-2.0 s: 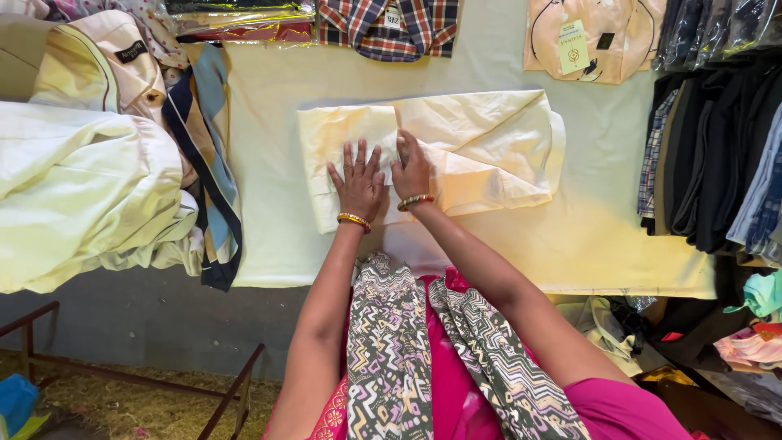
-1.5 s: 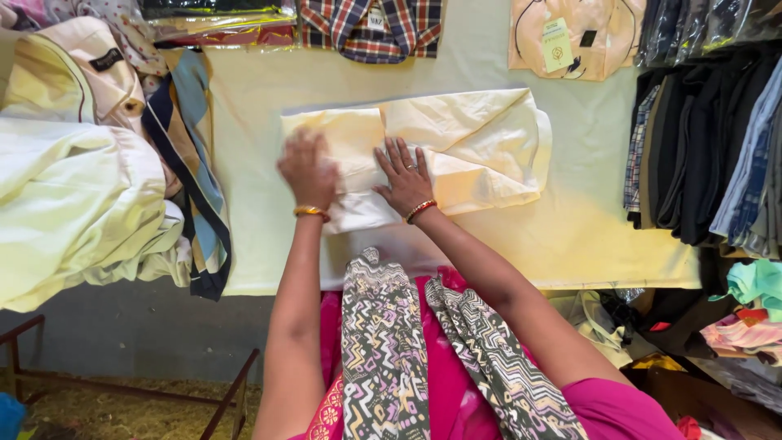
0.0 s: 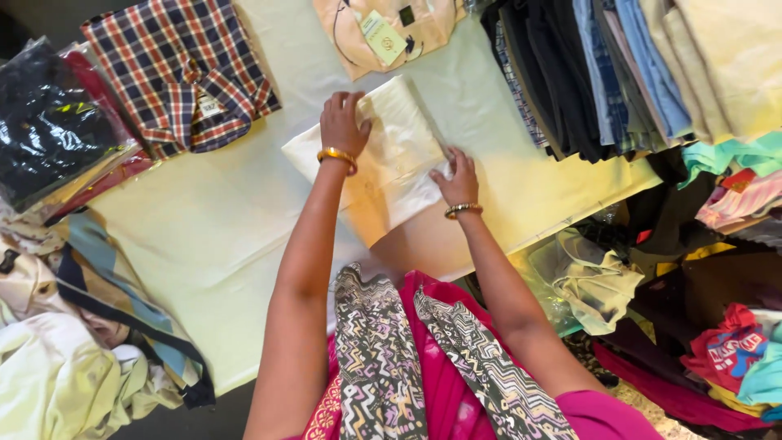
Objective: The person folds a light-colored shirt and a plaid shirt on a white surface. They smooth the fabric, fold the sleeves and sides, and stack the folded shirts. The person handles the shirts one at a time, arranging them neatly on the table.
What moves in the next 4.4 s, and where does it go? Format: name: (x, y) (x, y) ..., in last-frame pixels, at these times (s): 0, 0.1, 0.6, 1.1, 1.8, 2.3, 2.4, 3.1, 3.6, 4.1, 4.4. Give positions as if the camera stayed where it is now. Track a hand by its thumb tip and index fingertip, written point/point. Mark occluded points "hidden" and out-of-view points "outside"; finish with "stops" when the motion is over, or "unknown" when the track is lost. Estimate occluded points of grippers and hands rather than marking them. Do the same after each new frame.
cream collared shirt: (373, 161) (371, 158) (366, 142) (347, 173) (351, 177) (351, 171) (348, 163) (352, 173) stops
left hand: (368, 120)/(362, 94) (377, 108)/(364, 78) (310, 154)/(307, 138) (306, 221)/(300, 210) (318, 212)/(299, 195) (381, 221)/(377, 188) (375, 213)/(370, 182) (303, 203)/(278, 181) (296, 231)/(291, 222) (314, 232)/(318, 233) (315, 232)/(320, 233)
right hand: (430, 173)/(447, 151) (427, 175)/(445, 157) (426, 170)/(430, 156) (404, 202)/(402, 184) (401, 168)/(410, 165) (389, 106)/(401, 74) (391, 109)/(402, 79) (398, 163)/(406, 134) (438, 181)/(439, 171) (422, 199)/(420, 198) (420, 202)/(419, 197)

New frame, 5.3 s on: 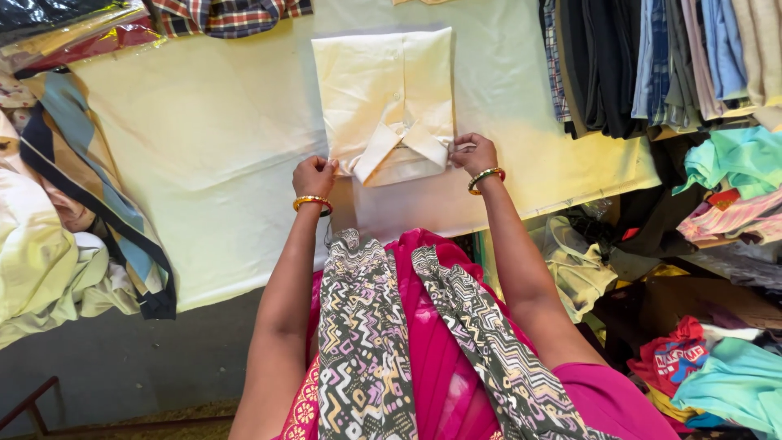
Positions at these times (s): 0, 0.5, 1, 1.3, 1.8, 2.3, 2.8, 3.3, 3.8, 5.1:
cream collared shirt: (385, 104) (389, 104) (397, 101) (397, 101) (397, 101) (401, 115) (402, 106) outside outside outside
navy and red plaid shirt: (230, 16) (230, 16) (230, 16) (230, 16) (230, 16) (230, 16) (230, 16) (230, 16) (230, 16) outside
left hand: (336, 161)/(331, 171) (368, 148)/(366, 122) (386, 111)/(387, 77) (386, 87)/(376, 47) (373, 81)/(349, 44) (358, 146)/(335, 136) (363, 133)/(358, 120) outside outside outside
right hand: (451, 155)/(455, 143) (419, 133)/(421, 103) (401, 101)/(412, 59) (432, 60)/(448, 24) (436, 62)/(453, 26) (447, 143)/(461, 129) (453, 132)/(454, 121) outside outside outside

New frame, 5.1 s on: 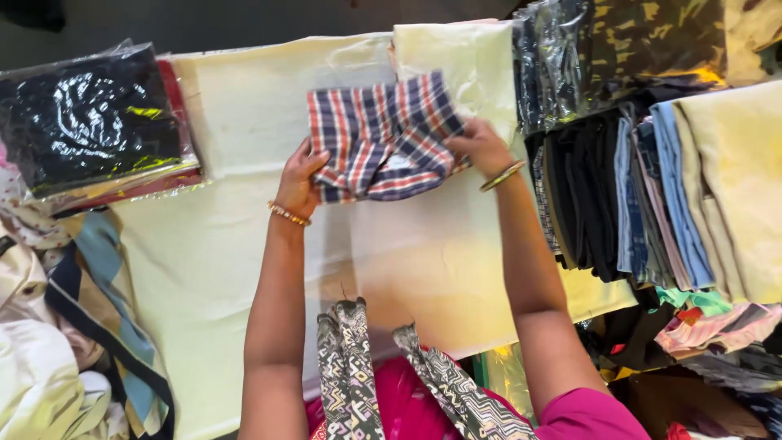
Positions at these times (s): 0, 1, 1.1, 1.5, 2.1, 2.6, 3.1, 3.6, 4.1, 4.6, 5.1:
navy and red plaid shirt: (385, 137) (464, 57) (464, 55) (463, 54) (481, 42) (486, 48) (503, 34) (510, 83) stops
white shirt with red tag: (37, 379) (37, 379) (37, 379) (37, 379) (37, 379) (37, 379) (37, 379) (37, 379) (37, 379) (37, 379) outside
left hand: (328, 154)/(329, 129) (408, 61)/(393, 48) (407, 34)/(388, 19) (414, 18)/(404, 18) (429, 17)/outside (487, 61)/(488, 32) (416, 197)/(415, 162) (503, 292)/(495, 286) (488, 325)/(482, 320) (292, 291)/(273, 269) outside
right hand: (449, 142)/(443, 126) (510, 105)/(523, 101) (513, 104)/(528, 106) (509, 103)/(510, 118) (516, 110)/(525, 110) (478, 116)/(498, 97) (488, 114)/(518, 90) (460, 138)/(491, 122) (447, 160)/(472, 148) (378, 196)/(384, 166) (406, 300)/(395, 273)

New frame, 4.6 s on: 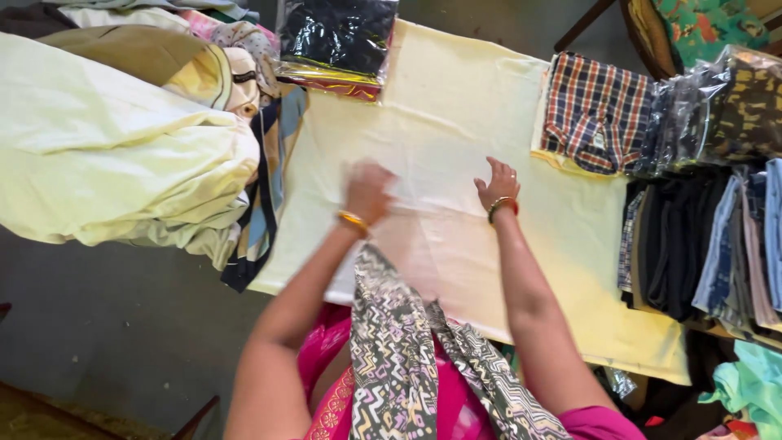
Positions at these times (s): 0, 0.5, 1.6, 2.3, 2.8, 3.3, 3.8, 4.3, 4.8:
white shirt with red tag: (116, 147) (109, 146) (569, 229) (417, 194) (413, 179) (415, 181) (452, 188) (454, 201) (491, 108)
left hand: (394, 202)/(392, 178) (204, 160)/(199, 148) (511, 180)/(533, 190) (337, 188)/(339, 167) (355, 184)/(349, 151) (338, 168)/(348, 138) (341, 140)/(341, 134) (355, 186)/(352, 153) (353, 6)/outside
right hand: (480, 178)/(496, 159) (467, 256)/(470, 230) (478, 301)/(494, 272) (474, 297)/(483, 289) (507, 217)/(512, 207) (512, 238)/(515, 230) (628, 222)/(623, 226) (604, 230)/(597, 228) (776, 137)/(750, 133)

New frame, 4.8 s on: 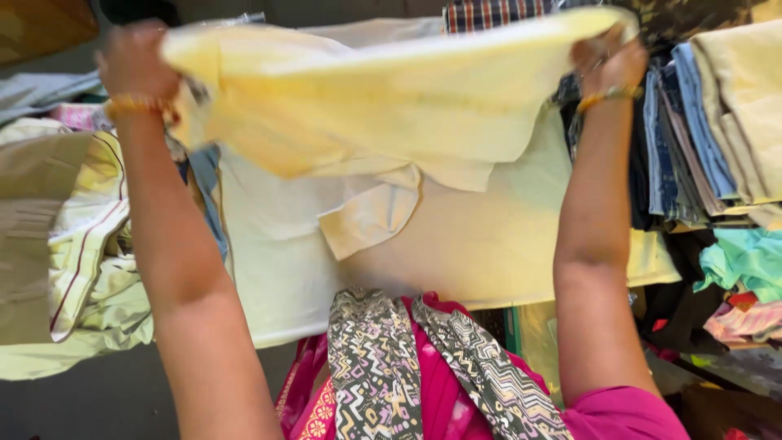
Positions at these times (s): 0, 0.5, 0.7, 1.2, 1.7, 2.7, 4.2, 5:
white shirt with red tag: (385, 98) (394, 94) (398, 92) (369, 176) (362, 185) (358, 209) (360, 177) (352, 159)

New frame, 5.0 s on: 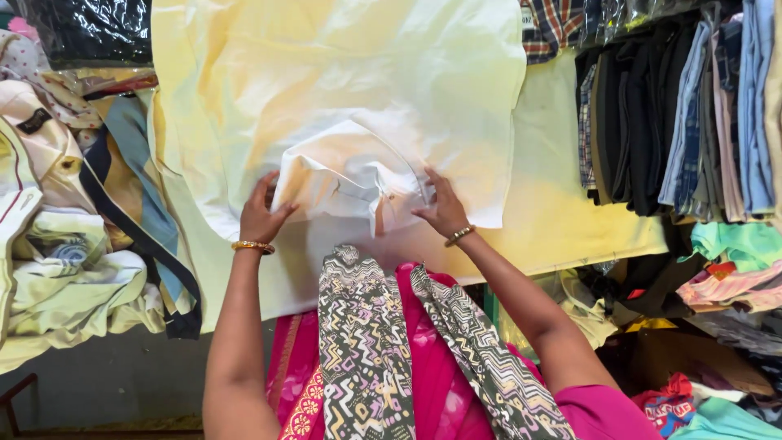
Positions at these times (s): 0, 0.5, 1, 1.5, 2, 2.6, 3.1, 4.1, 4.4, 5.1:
white shirt with red tag: (342, 116) (343, 111) (355, 109) (344, 110) (355, 129) (341, 139) (342, 124) (344, 127) (338, 128) (340, 136)
left hand: (294, 200)/(276, 171) (265, 177)/(243, 143) (219, 178)/(213, 171) (218, 185)/(212, 188) (250, 225)/(233, 217) (313, 228)/(298, 199) (319, 230)/(312, 202) (252, 215)/(231, 207) (233, 219)/(234, 214) (266, 205)/(255, 196)
right hand: (413, 205)/(428, 165) (455, 108)/(473, 70) (523, 135)/(526, 130) (508, 141)/(518, 140) (513, 172)/(528, 160) (432, 187)/(440, 155) (411, 134)/(412, 110) (486, 152)/(509, 145) (491, 144)/(521, 129) (479, 155)/(506, 127)

